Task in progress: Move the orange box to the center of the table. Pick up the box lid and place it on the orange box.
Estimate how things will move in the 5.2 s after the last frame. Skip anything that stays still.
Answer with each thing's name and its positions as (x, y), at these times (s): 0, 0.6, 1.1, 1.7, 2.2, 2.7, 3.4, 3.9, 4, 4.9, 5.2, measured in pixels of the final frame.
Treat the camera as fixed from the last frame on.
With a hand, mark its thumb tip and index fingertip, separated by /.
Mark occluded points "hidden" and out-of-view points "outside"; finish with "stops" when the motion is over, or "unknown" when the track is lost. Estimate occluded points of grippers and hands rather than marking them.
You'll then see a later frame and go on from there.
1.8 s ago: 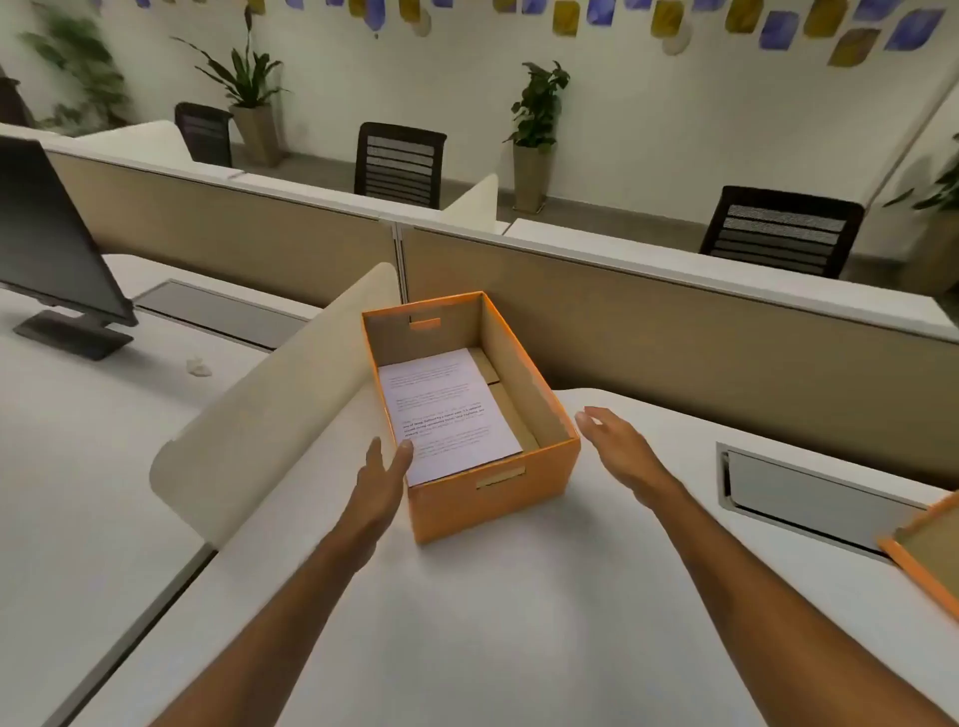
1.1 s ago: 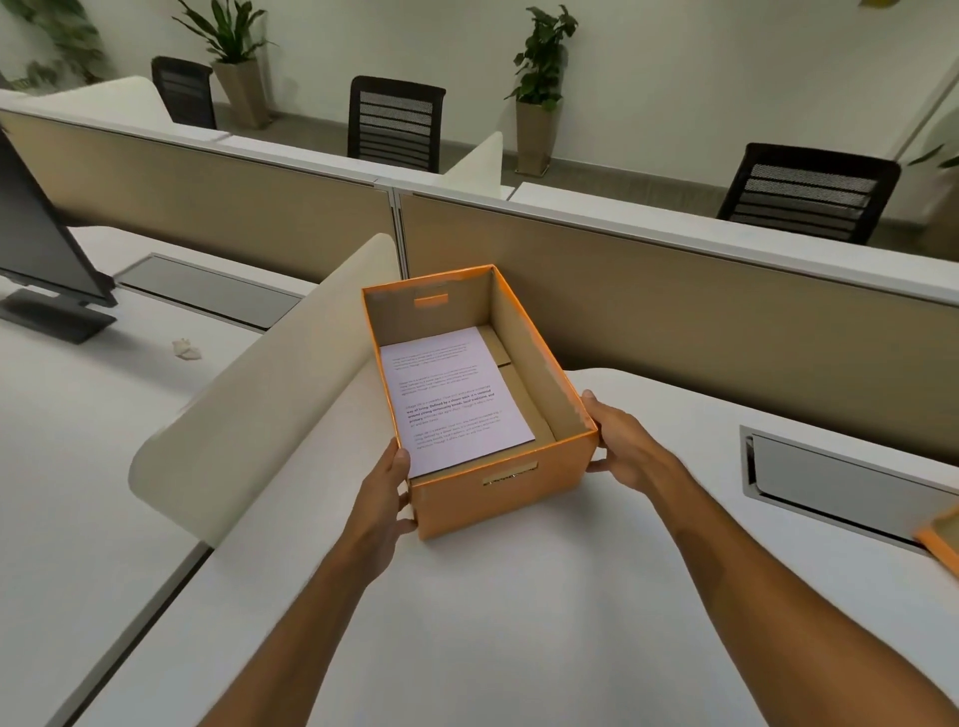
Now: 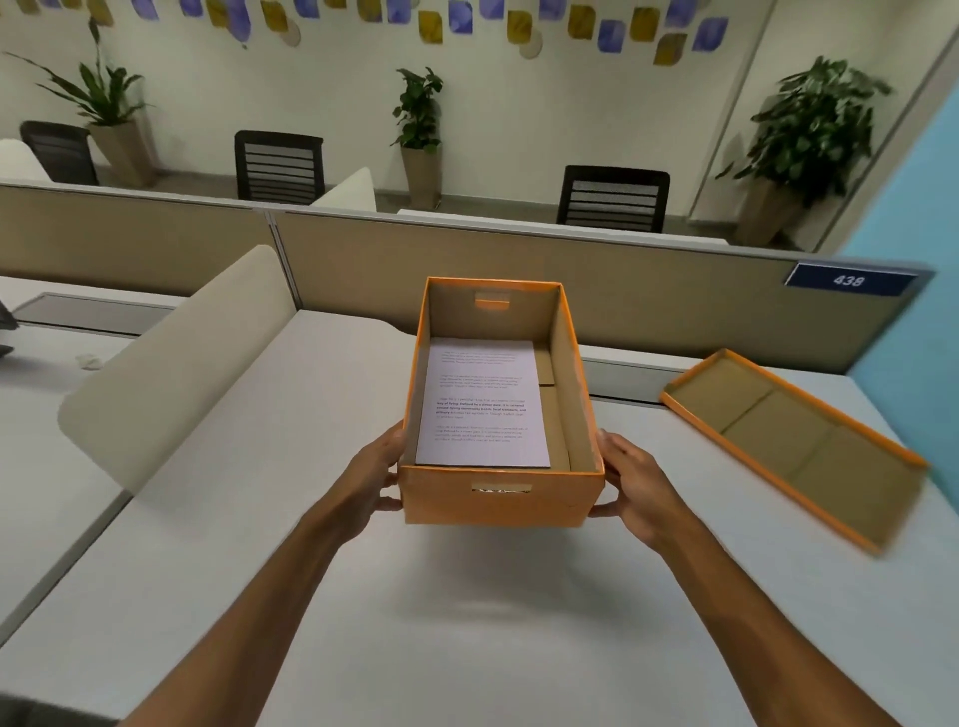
orange cardboard box: (498, 408) (577, 529) (581, 564) (550, 539) stops
orange box lid: (794, 445) (794, 445) (794, 445) (794, 445) (794, 445) (794, 445) (794, 445) (735, 438) (735, 438) (770, 416) (774, 358)
left hand: (413, 417)/(423, 411) (500, 593)/(495, 568) (509, 648)/(505, 615) (495, 653)/(476, 605) (701, 625)/(685, 565) (861, 523)/(838, 484) (832, 503)/(813, 507) (830, 479)/(822, 479) (830, 474)/(815, 472) (882, 421)/(860, 421) outside/(926, 382)
right hand: (601, 434)/(579, 435) (736, 624)/(710, 607) (739, 689)/(716, 661) (741, 704)/(727, 673) (854, 675)/(845, 645) (955, 576)/(944, 563) (910, 532)/(907, 529) (893, 507)/(892, 509) (896, 505)/(891, 505) (917, 509)/(932, 477) outside

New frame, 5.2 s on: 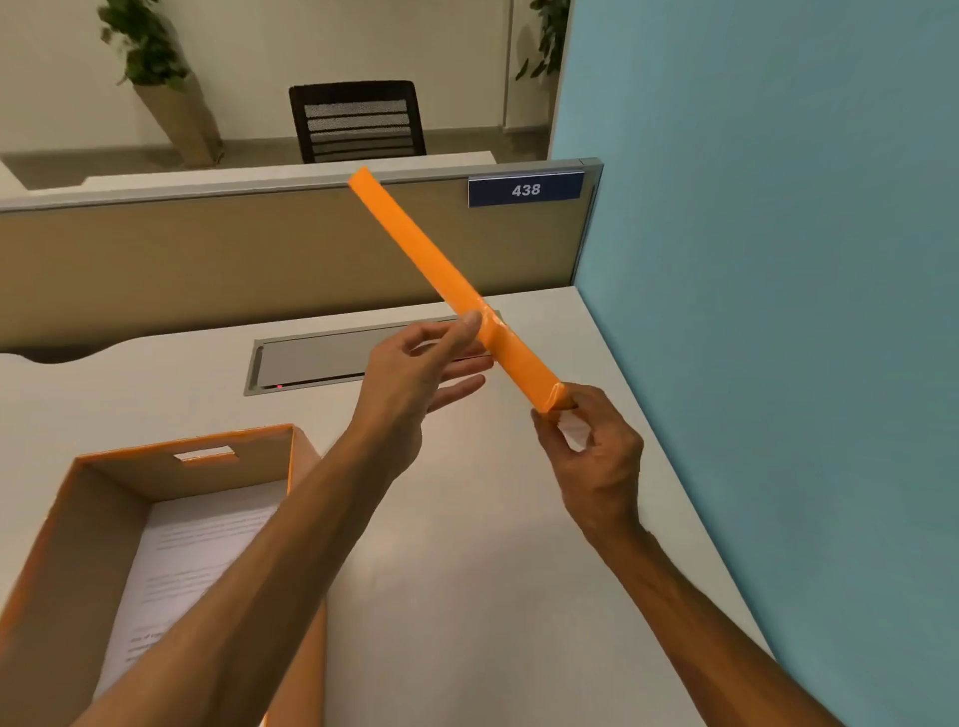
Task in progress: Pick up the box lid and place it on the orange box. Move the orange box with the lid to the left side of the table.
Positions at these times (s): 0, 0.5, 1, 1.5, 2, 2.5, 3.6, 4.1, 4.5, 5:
orange box lid: (462, 295) (510, 307) (441, 281) (284, 399) (179, 565) (181, 602) (188, 607) (212, 601) (240, 600) (243, 615)
left hand: (474, 319)/(468, 329) (461, 437)/(450, 431) (347, 425)/(329, 400) (67, 564)/(81, 530) outside outside outside outside outside/(36, 525) (21, 518)/(61, 516)
right hand: (529, 416)/(546, 389) (602, 395)/(622, 354) (585, 406)/(588, 388) (372, 527)/(401, 485) outside/(250, 701) outside outside/(276, 726) (196, 656)/(270, 577) (247, 482)/(284, 435) (262, 467)/(291, 434)

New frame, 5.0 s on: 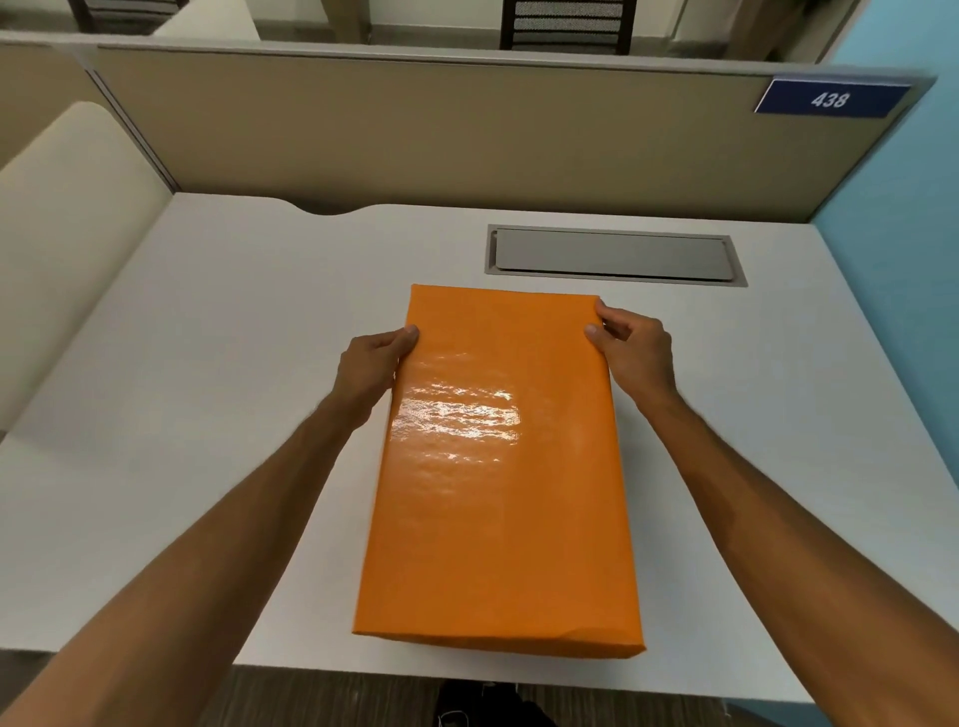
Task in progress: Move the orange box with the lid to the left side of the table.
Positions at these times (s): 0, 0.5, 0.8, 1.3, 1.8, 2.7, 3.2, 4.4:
orange cardboard box: (502, 495) (502, 495) (502, 495) (502, 495) (497, 504) (459, 472) (356, 419) (171, 271)
orange box lid: (503, 454) (503, 452) (502, 450) (501, 465) (502, 469) (457, 431) (338, 367) (140, 221)
left hand: (414, 324)/(420, 333) (413, 323)/(414, 333) (406, 356)/(392, 340) (407, 467)/(406, 438) (405, 465)/(398, 435) (353, 439)/(337, 410) (230, 380)/(224, 360) (51, 207)/(68, 211)
right hand: (588, 328)/(603, 305) (591, 324)/(601, 301) (596, 364)/(617, 329) (598, 472)/(614, 441) (599, 495)/(613, 453) (557, 447)/(567, 407) (429, 379)/(451, 344) (192, 224)/(238, 218)

